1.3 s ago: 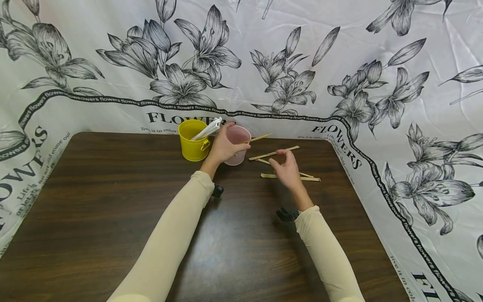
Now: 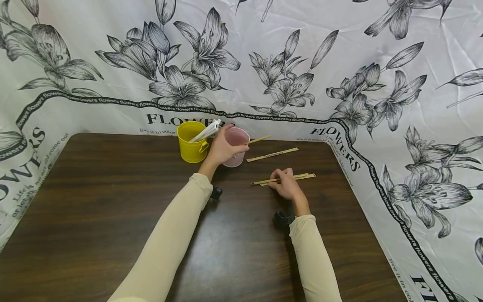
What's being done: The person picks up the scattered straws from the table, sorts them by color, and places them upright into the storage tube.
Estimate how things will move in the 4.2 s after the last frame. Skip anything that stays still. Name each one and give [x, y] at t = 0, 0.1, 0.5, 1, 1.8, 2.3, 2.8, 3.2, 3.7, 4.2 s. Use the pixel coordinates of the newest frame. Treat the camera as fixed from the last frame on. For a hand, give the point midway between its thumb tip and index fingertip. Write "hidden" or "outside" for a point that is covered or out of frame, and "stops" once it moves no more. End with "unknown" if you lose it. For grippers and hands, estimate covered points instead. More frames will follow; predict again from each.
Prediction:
tan paper-wrapped straw: [281, 179] [280, 178] [284, 177] [281, 153] [269, 135] [260, 136] [252, 141] stops
right hand: [265, 183] [265, 183] [267, 181] [271, 154] [266, 133] [254, 133] [261, 136] [274, 166] [272, 179] [272, 181]

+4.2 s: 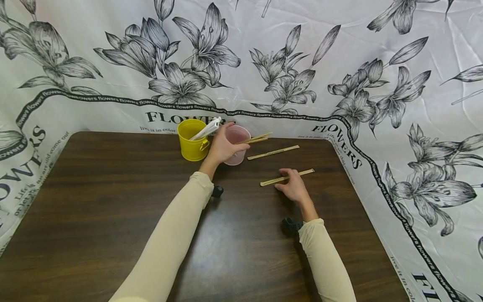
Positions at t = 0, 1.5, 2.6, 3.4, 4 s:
tan paper-wrapped straw: [287, 177] [278, 176] [270, 123] [253, 138] hidden
right hand: [273, 179] [267, 166] [279, 116] [271, 115] [261, 157]

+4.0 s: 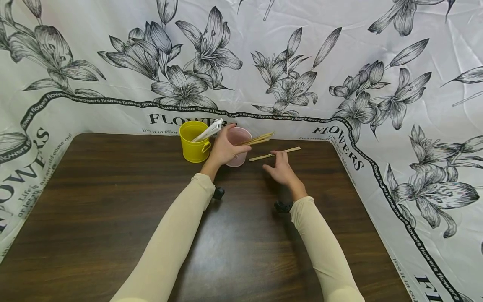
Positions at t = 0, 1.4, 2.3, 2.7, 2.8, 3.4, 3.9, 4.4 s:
tan paper-wrapped straw: [275, 154] [275, 169] [273, 173] [268, 165] [265, 162] [275, 118] [269, 121] [255, 137]
right hand: [263, 158] [257, 172] [256, 172] [260, 155] [264, 150] [279, 112] [276, 110] [274, 113]

